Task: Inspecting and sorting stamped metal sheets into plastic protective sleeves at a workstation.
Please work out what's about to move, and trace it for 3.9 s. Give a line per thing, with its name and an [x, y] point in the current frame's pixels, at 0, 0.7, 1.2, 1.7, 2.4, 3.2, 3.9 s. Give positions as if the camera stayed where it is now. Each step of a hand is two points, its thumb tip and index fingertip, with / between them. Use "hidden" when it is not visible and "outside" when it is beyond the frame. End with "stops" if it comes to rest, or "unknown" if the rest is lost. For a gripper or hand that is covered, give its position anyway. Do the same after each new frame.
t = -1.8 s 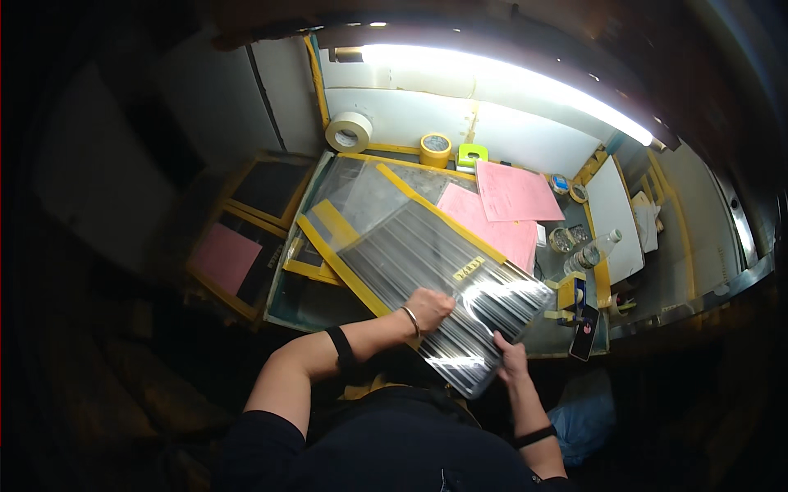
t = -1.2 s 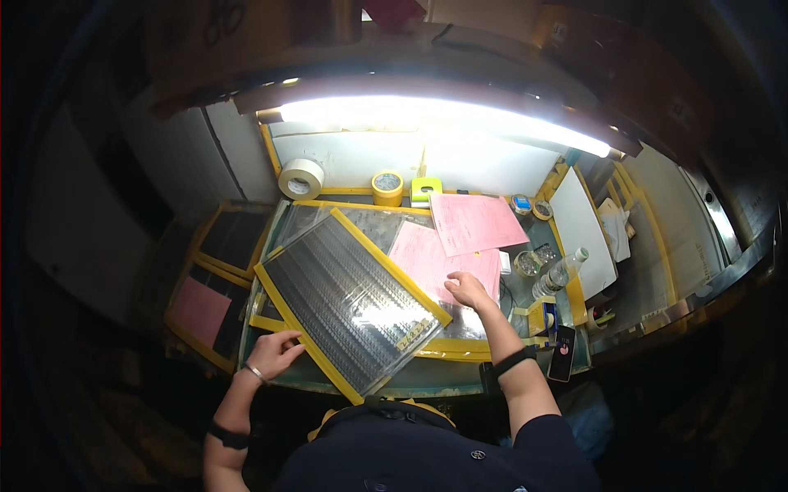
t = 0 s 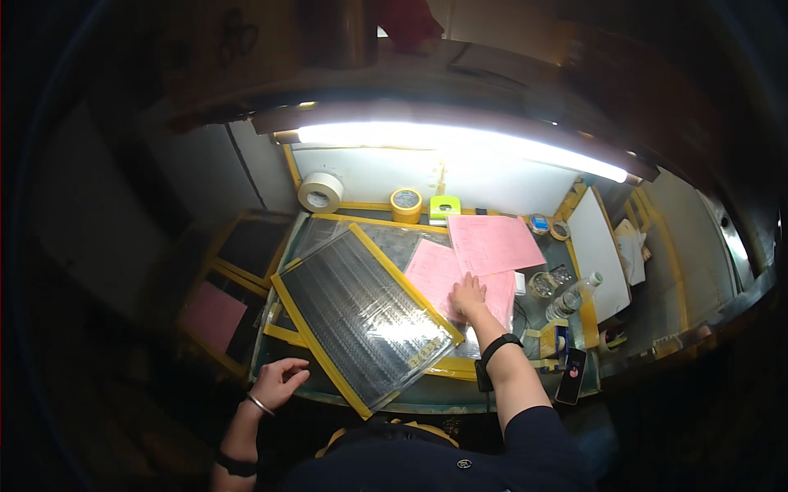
yellow-edged sleeve with ribbed metal sheet: [366, 317] [366, 317] [366, 317] [366, 317] [366, 317] [363, 314] [350, 330]
pink paper form: [494, 244] [419, 288] [358, 349] [392, 368] [416, 358] [456, 430] [371, 347]
left hand: [305, 374]/[305, 365] [326, 369]/[330, 360] [317, 338]/[322, 330] [327, 319]/[337, 324] [325, 311]/[330, 311] [384, 390]/[377, 385] [356, 386]/[348, 387]
right hand: [451, 296]/[456, 286] [409, 338]/[400, 330] [458, 380]/[469, 361] [490, 397]/[484, 391] [501, 391]/[500, 385] [523, 446]/[516, 443] [448, 400]/[464, 375]

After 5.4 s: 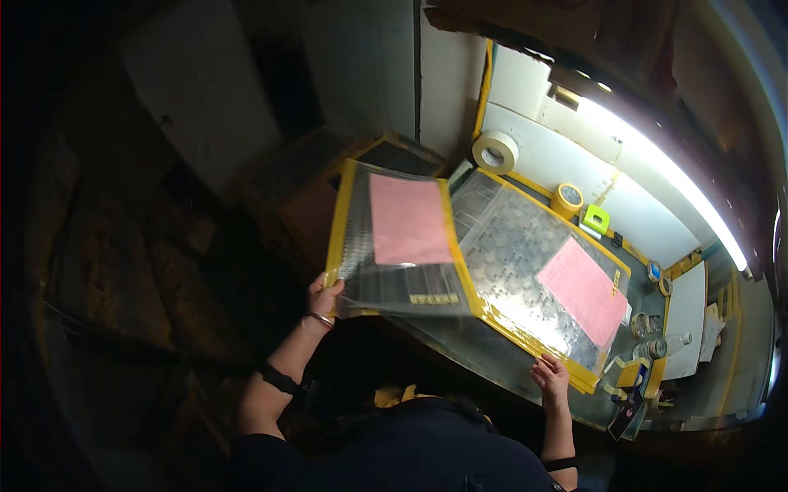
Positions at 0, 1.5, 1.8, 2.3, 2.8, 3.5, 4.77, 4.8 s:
yellow-edged sleeve with ribbed metal sheet: [396, 244] [345, 227] stops
pink paper form: [410, 220] [342, 200] stops
large yellow-edged sleeve with patterned sheet and pink form: [523, 268] [526, 277] [526, 277] [518, 273] [517, 265] [508, 264] [513, 250] [512, 251]
yellow-edged sleeve with dark sheet and pink form: hidden hidden hidden hidden hidden [513, 309] [547, 284] [546, 284]
clear yellow-edged sleeve labeled 30170: hidden hidden hidden hidden hidden [564, 331] [555, 306] [555, 307]
ribbed metal sheet with white form: hidden hidden hidden hidden hidden [578, 344] [567, 316] [567, 317]
left hand: [342, 281]/[341, 269] [436, 273]/[440, 270] [440, 286]/[444, 284] [442, 294]/[447, 293] [454, 315]/[457, 313] [495, 306]/[493, 302] [499, 268]/[502, 265] [499, 268]/[502, 265]
right hand: [541, 362]/[544, 356] [583, 382]/[591, 384] [594, 374]/[593, 373] [598, 366]/[589, 366] [600, 356]/[589, 356] [595, 356]/[591, 360] [577, 370]/[586, 371] [580, 369]/[591, 369]

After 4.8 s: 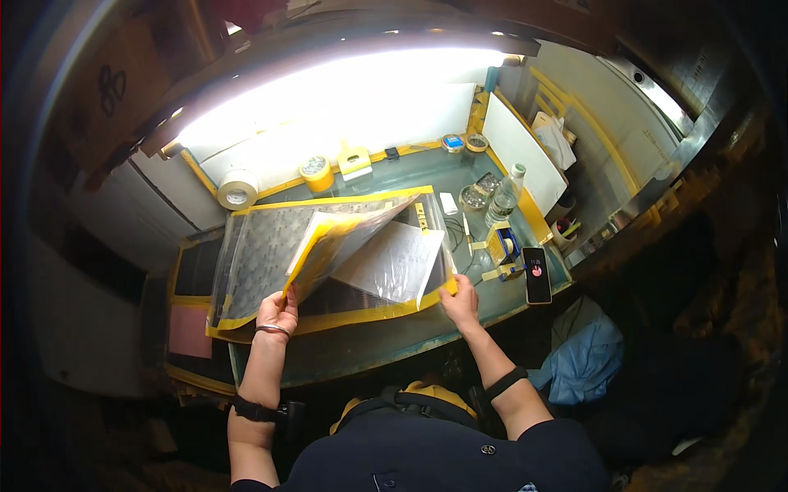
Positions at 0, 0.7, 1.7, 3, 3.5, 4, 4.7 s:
large yellow-edged sleeve with patterned sheet and pink form: [302, 256] [286, 264] [243, 306] [226, 252] stops
yellow-edged sleeve with dark sheet and pink form: [335, 261] hidden hidden hidden hidden hidden [274, 298]
clear yellow-edged sleeve labeled 30170: [369, 264] [365, 269] [400, 287] [376, 348] [336, 282] [315, 294] [296, 285]
ribbed metal sheet with white form: [388, 262] [386, 267] [414, 295] [395, 366] [349, 288] [337, 293] [308, 286]
left hand: [283, 289]/[286, 284] [288, 304]/[291, 301] [293, 350]/[294, 349] [257, 306]/[283, 327] [205, 331]/[213, 334] [245, 320]/[250, 312] [281, 350]/[273, 338]
right hand: [445, 287]/[457, 277] [434, 287]/[442, 279] [418, 301]/[418, 292] outside [404, 328]/[410, 315] [418, 331]/[419, 321] [408, 366]/[417, 327]

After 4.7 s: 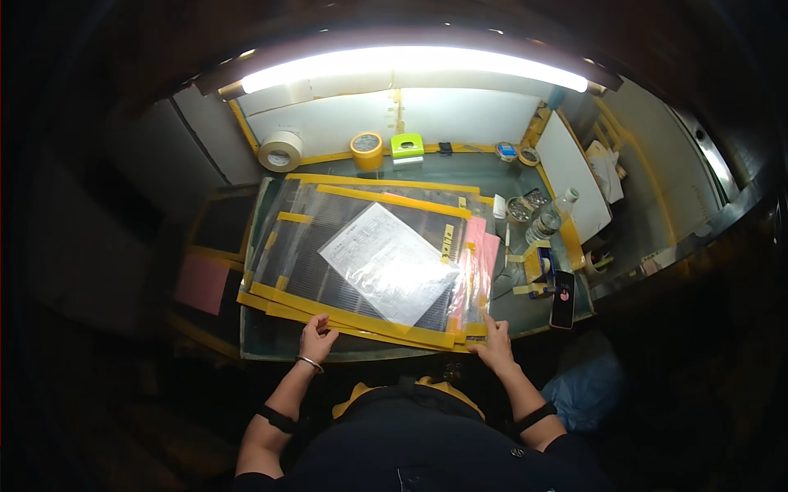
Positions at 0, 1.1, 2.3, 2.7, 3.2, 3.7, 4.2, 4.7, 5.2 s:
clear yellow-edged sleeve labeled 30170: [366, 261] [357, 245] [350, 270] [350, 274] [350, 275] [352, 285] [373, 279] [346, 268] [311, 266]
ribbed metal sheet with white form: [379, 263] [374, 244] [350, 279] [350, 283] [350, 284] [352, 288] [378, 276] [360, 270] [447, 284]
left hand: [336, 330]/[327, 316] [339, 347]/[338, 339] [368, 355]/[367, 353] [361, 357]/[361, 355] [364, 357]/[364, 356] [389, 357]/[388, 354] [270, 314]/[256, 316] [211, 308]/[224, 306] [173, 290]/[181, 284]
right hand: [473, 351]/[486, 313] [447, 301]/[462, 285] [426, 339]/[423, 329] [452, 291]/[449, 282] [448, 286]/[440, 282] [403, 315]/[394, 317] [449, 310]/[446, 301] [470, 310]/[465, 294] [545, 308]/[536, 299]

